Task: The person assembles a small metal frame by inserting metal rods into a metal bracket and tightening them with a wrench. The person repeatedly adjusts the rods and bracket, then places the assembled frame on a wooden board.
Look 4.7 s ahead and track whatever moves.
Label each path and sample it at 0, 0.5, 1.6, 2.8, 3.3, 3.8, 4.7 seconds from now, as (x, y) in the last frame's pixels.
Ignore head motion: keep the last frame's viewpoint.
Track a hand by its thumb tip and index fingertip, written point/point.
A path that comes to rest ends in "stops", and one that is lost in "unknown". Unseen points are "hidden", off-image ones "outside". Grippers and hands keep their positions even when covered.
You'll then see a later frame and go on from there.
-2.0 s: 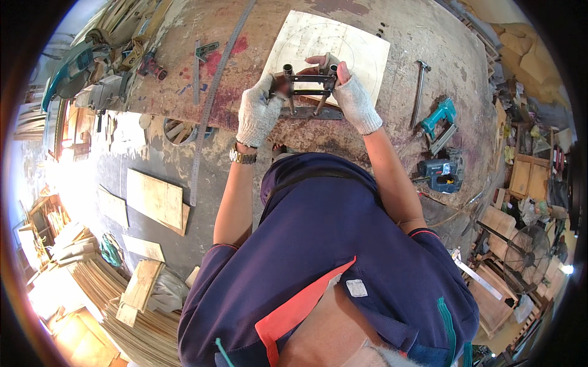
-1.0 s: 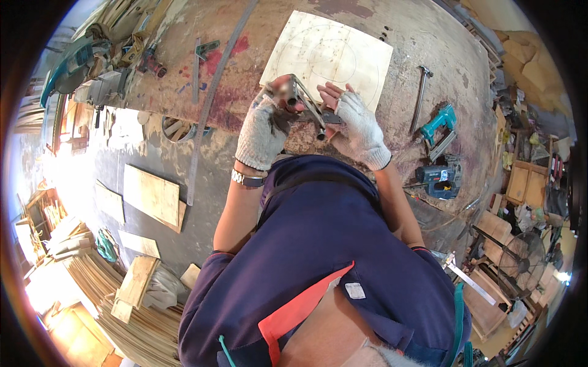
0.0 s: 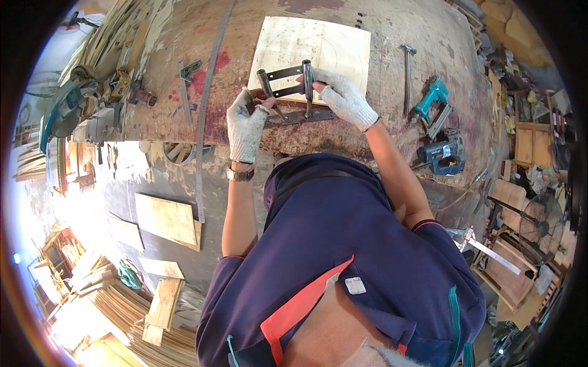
metal frame with two tubes, guide rods and base plate: (289, 91) (290, 94) (294, 104) (295, 110) stops
left hand: (273, 98)/(268, 93) (271, 104)/(268, 97) (277, 116)/(271, 106) (280, 117)/(275, 114) (283, 121)/(279, 115) (283, 121)/(279, 117) (280, 119)/(273, 114)
right hand: (314, 85)/(301, 79) (313, 100)/(308, 89) (314, 115)/(316, 96) (308, 110)/(316, 108) (305, 115)/(313, 109) (308, 116)/(313, 111) (308, 113)/(314, 105)

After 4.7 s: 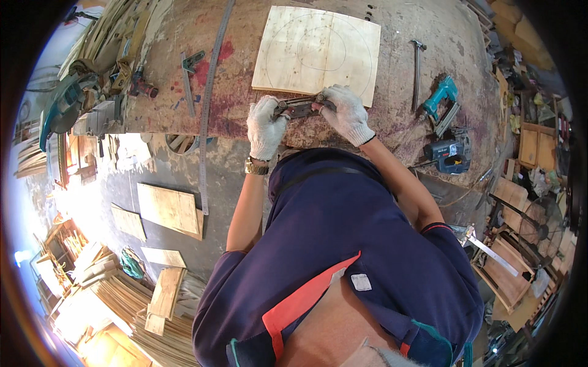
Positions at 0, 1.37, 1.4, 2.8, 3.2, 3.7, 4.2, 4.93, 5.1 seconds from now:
metal frame with two tubes, guide rods and base plate: (300, 105) (300, 93) (300, 91) (300, 98) (300, 104) (300, 105) (301, 110) (304, 117) (305, 117)
left hand: (287, 113)/(280, 107) (274, 87)/(273, 77) (274, 87)/(273, 77) (278, 107)/(275, 94) (286, 113)/(279, 104) (292, 109)/(281, 105) (288, 122)/(291, 112) (301, 134)/(286, 100) (306, 133)/(287, 99)
right hand: (316, 107)/(322, 99) (319, 83)/(314, 72) (318, 81)/(313, 70) (318, 96)/(306, 81) (323, 103)/(316, 84) (317, 104)/(319, 97) (317, 114)/(313, 109) (315, 121)/(314, 113) (316, 116)/(311, 108)

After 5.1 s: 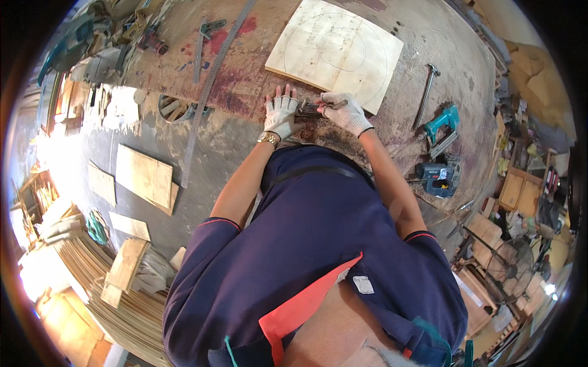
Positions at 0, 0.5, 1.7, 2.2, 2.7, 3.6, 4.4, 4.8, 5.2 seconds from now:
metal frame with two tubes, guide rods and base plate: (308, 110) (310, 113) (317, 99) (350, 98) (318, 88) (330, 97) (328, 97) (324, 97) (321, 97)
right hand: (320, 111)/(316, 103) (320, 122)/(325, 116) (325, 99)/(350, 94) (409, 77)/(393, 100) (390, 96)/(360, 99) (346, 93)/(345, 84) (346, 91)/(347, 83) (345, 95)/(344, 86) (340, 95)/(340, 84)

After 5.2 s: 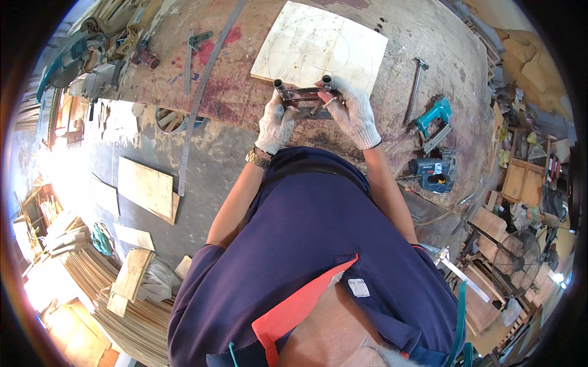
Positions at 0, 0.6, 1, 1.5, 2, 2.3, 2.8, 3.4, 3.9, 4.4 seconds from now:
left hand: (293, 110)/(293, 91) (298, 104)/(296, 89) (290, 92)/(296, 90) (289, 93)/(293, 90) (288, 94)/(292, 90) (289, 96)/(292, 88) (292, 98)/(294, 92) (283, 95)/(292, 90) (283, 87)/(293, 87) (286, 84)/(296, 83)

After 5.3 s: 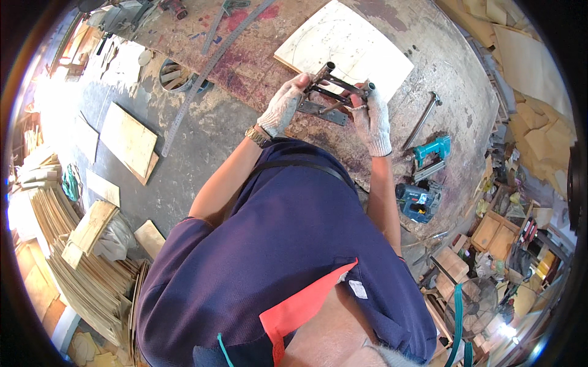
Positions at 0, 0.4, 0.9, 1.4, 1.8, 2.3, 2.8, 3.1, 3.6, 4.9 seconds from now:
metal frame with two tubes, guide rods and base plate: (334, 94) (335, 93) (322, 91) (330, 93) (326, 93) (309, 96) (314, 103) (309, 103) (302, 96) (307, 95)
left hand: (305, 77)/(317, 73) (308, 73)/(319, 69) (314, 86)/(323, 70) (324, 92)/(326, 72) (329, 87)/(327, 69) (313, 107)/(314, 68) (302, 105)/(299, 99) (290, 99)/(295, 91) (289, 91)/(297, 85) (310, 89)/(309, 81)
right hand: (352, 92)/(352, 88) (348, 91)/(352, 74) (324, 73)/(329, 69) (324, 74)/(334, 74) (315, 78)/(326, 76) (311, 96)/(325, 52) (339, 112)/(338, 106) (334, 111)/(333, 106) (320, 115)/(327, 105) (312, 113)/(320, 103)

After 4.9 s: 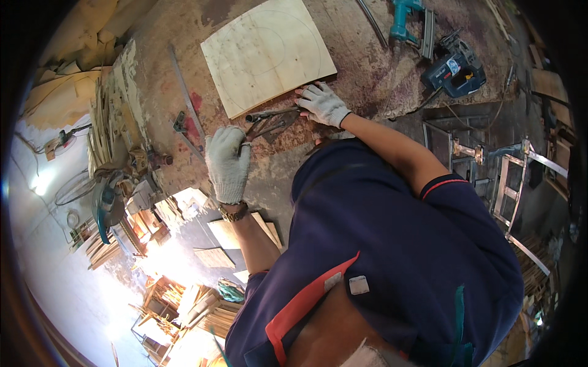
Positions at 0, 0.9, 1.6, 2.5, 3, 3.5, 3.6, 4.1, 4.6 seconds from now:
metal frame with two tubes, guide rods and base plate: (270, 123) (273, 126) (275, 118) (278, 98) (282, 104) (291, 103) (292, 102) (276, 120) (288, 139)
left hand: (248, 139)/(239, 140) (255, 141)/(249, 143) (245, 126)/(240, 111) (268, 104)/(262, 88) (277, 99)/(279, 94) (287, 108)/(286, 103) (284, 108)/(282, 106) (267, 114)/(269, 111) (258, 119)/(279, 119)
right hand: (303, 113)/(298, 100) (301, 116)/(294, 93) (302, 114)/(306, 87) (366, 208)/(386, 206) (366, 231)/(382, 227) (369, 219)/(384, 214) (371, 217)/(386, 212) (364, 210)/(376, 201) (335, 217)/(346, 201)

